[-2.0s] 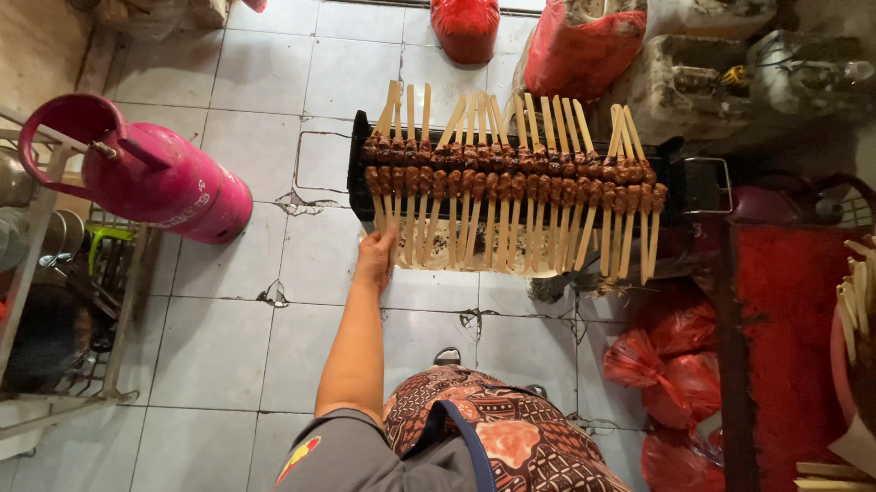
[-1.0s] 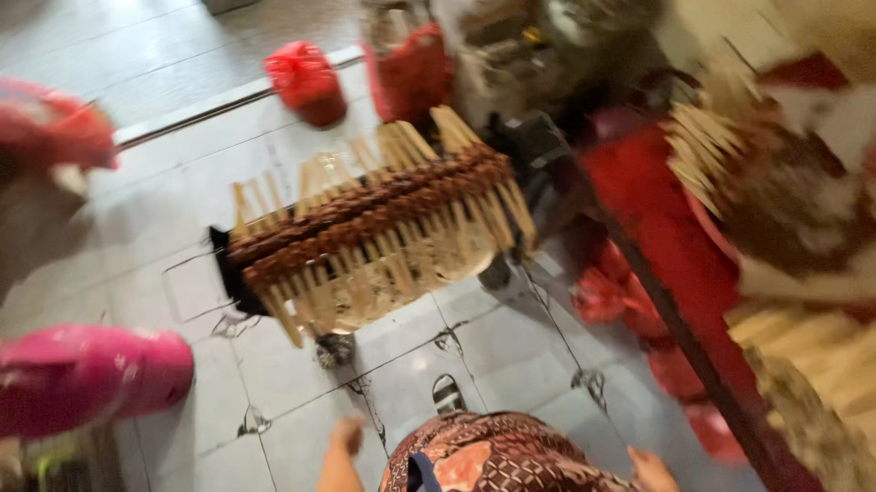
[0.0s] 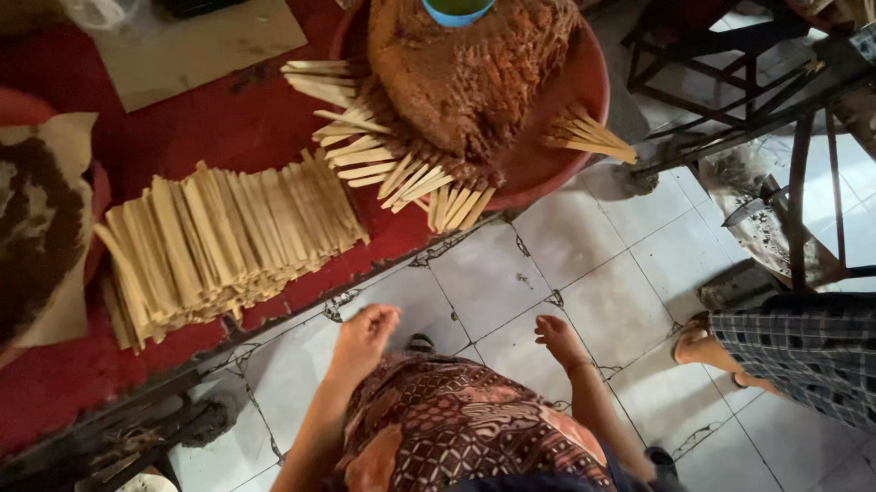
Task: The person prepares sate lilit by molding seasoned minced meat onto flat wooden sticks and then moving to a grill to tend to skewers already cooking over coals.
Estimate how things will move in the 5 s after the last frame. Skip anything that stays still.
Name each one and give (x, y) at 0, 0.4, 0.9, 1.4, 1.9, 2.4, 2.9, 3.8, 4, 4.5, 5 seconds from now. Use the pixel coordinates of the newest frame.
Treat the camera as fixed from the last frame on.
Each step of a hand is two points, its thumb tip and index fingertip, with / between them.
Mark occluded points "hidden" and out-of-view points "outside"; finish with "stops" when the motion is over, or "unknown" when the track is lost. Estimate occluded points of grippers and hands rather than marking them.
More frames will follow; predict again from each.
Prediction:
flat wooden sate stick: hidden hidden hidden hidden hidden (282, 216) (520, 151) (535, 136) (550, 127) (558, 156) (563, 127)
left hand: (396, 315)/(398, 314) (367, 252)/(371, 248) (350, 220)/(356, 218) (324, 250)/(314, 249) (311, 224)/(301, 217) (304, 211)/(292, 215) (527, 177)/(523, 175) (529, 157)/(519, 162) (546, 155)/(541, 150) (553, 165)/(552, 173) (558, 148)/(564, 150)
right hand: (537, 318)/(538, 317) (581, 249)/(568, 254) (512, 136)/(510, 125) (517, 93)/(520, 109) (497, 67)/(495, 68) (520, 102)/(515, 104) (523, 125)/(513, 119) (588, 66)/(537, 79) (573, 65)/(539, 78) (559, 84)/(553, 107) (578, 42)/(558, 72)

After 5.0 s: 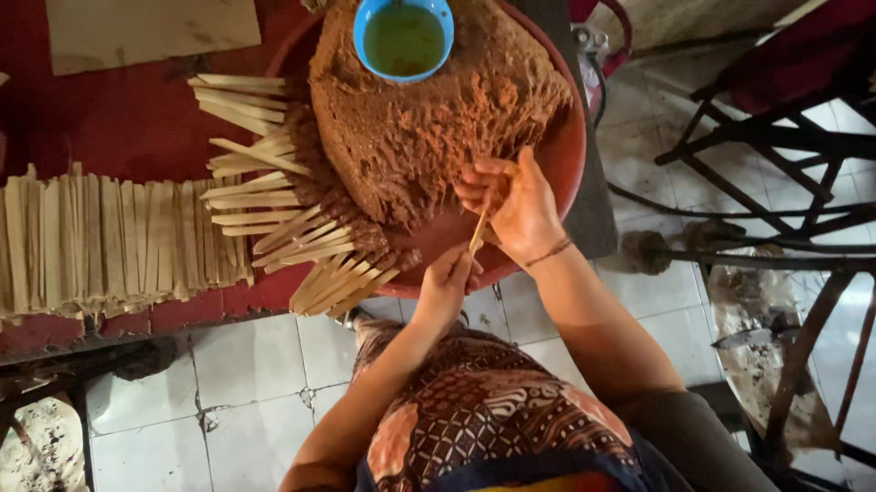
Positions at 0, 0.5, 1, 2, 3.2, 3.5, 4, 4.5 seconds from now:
bunch of raw sate skewers: (530, 243) (530, 243) (525, 242) (286, 189) (270, 194) stops
flat wooden sate stick: (479, 232) (484, 272) (506, 260) (284, 201) hidden hidden hidden hidden
left hand: (474, 250)/(483, 252) (498, 275)/(491, 281) (542, 251)/(553, 260) (284, 211)/(286, 220) (119, 301)/(115, 283) (188, 241)/(184, 228) (241, 234)/(231, 212) (137, 253)/(152, 258)
right hand: (517, 145)/(482, 174) (664, 198)/(636, 190) (681, 317)/(664, 308) (580, 302)/(563, 295) (476, 162)/(477, 162) (474, 207)/(474, 199) (507, 172)/(512, 171) (500, 116)/(496, 106)

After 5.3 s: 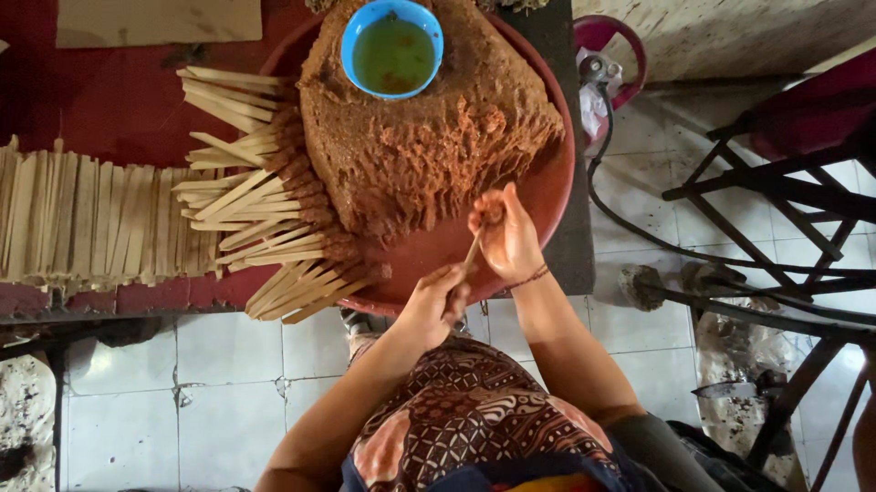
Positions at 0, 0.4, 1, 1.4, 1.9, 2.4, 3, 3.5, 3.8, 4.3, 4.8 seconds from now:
flat wooden sate stick: (471, 254) (468, 241) (475, 236) (477, 228) (457, 220) (378, 320) stops
flat wooden sate stick: hidden hidden hidden hidden hidden hidden hidden hidden (94, 210) (367, 266) (436, 266)
left hand: (461, 269)/(467, 273) (465, 269)/(463, 264) (466, 248)/(473, 263) (461, 256)/(473, 253) (442, 244)/(437, 239) (411, 339)/(381, 315) (162, 255)/(157, 244) (172, 237)/(163, 214) (119, 229)/(120, 223) (378, 279)/(384, 263) (444, 271)/(447, 263)
right hand: (502, 193)/(486, 195) (531, 177)/(472, 177) (520, 158)/(504, 178) (525, 145)/(491, 164) (488, 139)/(479, 164) (486, 154)/(484, 134) (500, 128)/(507, 118) (515, 140)/(513, 124) (497, 195)/(496, 202) (466, 208)/(456, 202) (480, 207)/(470, 193)

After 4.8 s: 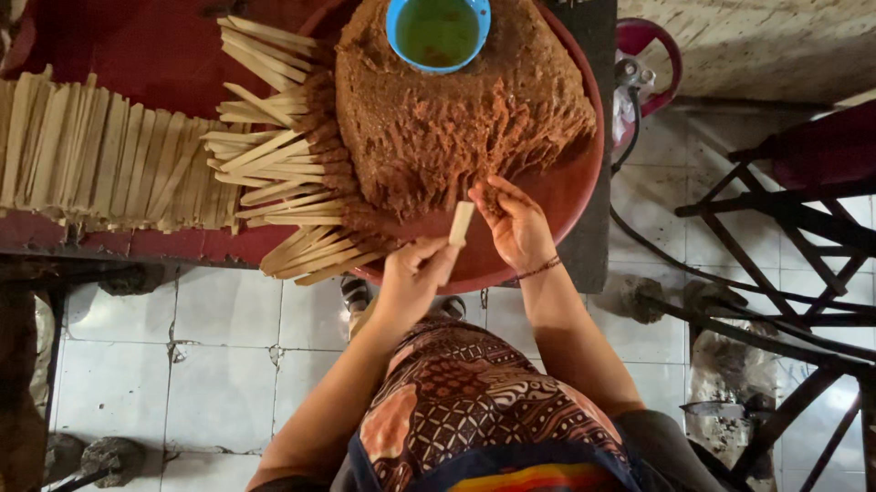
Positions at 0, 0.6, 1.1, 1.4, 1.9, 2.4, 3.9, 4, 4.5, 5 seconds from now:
flat wooden sate stick: (453, 246) (483, 253) (480, 228) (492, 226) (493, 245) (417, 290) (401, 289) stops
flat wooden sate stick: hidden hidden hidden hidden hidden hidden (213, 180) (272, 207) (476, 251) (475, 243)
left hand: (459, 253)/(462, 247) (471, 262)/(486, 264) (477, 250)/(474, 253) (484, 252)/(481, 243) (489, 261)/(489, 264) (440, 313)/(429, 274) (202, 184)/(207, 182) (266, 209)/(276, 209) (473, 271)/(478, 253) (480, 251)/(482, 243)
right hand: (500, 197)/(491, 182) (521, 178)/(500, 194) (544, 171)/(483, 172) (560, 176)/(497, 170) (536, 164)/(507, 179) (471, 182)/(472, 171) (532, 150)/(536, 156) (509, 185)/(513, 184) (511, 194)/(491, 176) (522, 188)/(498, 168)

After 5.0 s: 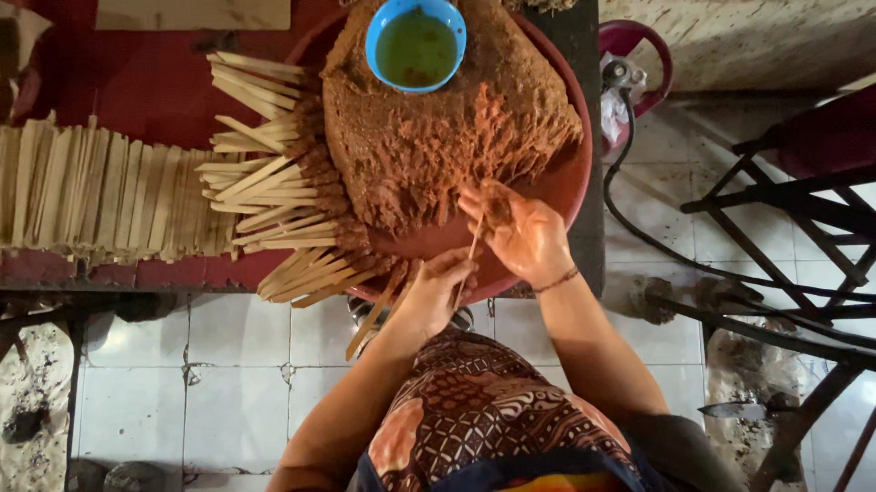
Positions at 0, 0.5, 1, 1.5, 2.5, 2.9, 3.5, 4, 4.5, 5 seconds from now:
flat wooden sate stick: (471, 251) (490, 243) (491, 258) (441, 286) (412, 303) stops
flat wooden sate stick: hidden hidden hidden hidden hidden hidden (260, 183) (471, 273) (474, 250) (483, 235)
left hand: (474, 260)/(476, 252) (489, 262)/(485, 260) (485, 277)/(489, 287) (469, 307)/(458, 270) (171, 219)/(163, 206) (165, 211)/(148, 185) (266, 202)/(275, 202) (465, 277)/(471, 263) (475, 265)/(477, 257) (469, 253)/(477, 247)
right hand: (509, 196)/(484, 178) (545, 179)/(487, 178) (517, 176)/(505, 204) (542, 156)/(543, 144) (543, 133)/(538, 140) (548, 120)/(547, 108) (482, 211)/(474, 210) (509, 197)/(481, 191) (514, 193)/(481, 178) (557, 176)/(481, 171)

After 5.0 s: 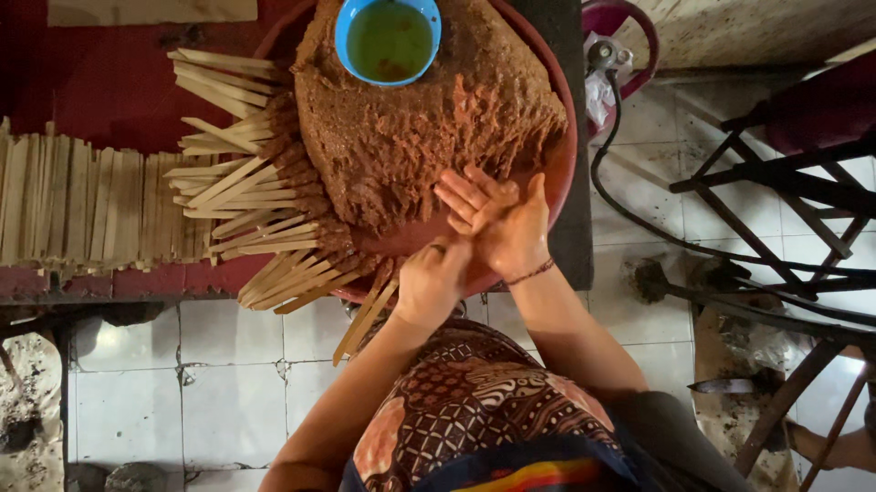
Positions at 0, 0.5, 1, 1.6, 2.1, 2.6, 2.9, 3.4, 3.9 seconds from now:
flat wooden sate stick: (469, 232) (465, 231) (461, 239) (459, 241) (413, 193) (415, 288) (423, 293) (419, 307) (419, 307)
left hand: (456, 252)/(464, 245) (458, 250)/(460, 255) (453, 248)/(456, 258) (461, 257)/(457, 266) (396, 225)/(393, 195) (433, 322)/(425, 258) (466, 328)/(437, 262) (345, 317)/(343, 281) (208, 229)/(196, 215)
right hand: (543, 170)/(465, 168) (520, 172)/(482, 165) (512, 153)/(485, 169) (490, 174)/(468, 172) (455, 89)/(435, 122) unknown

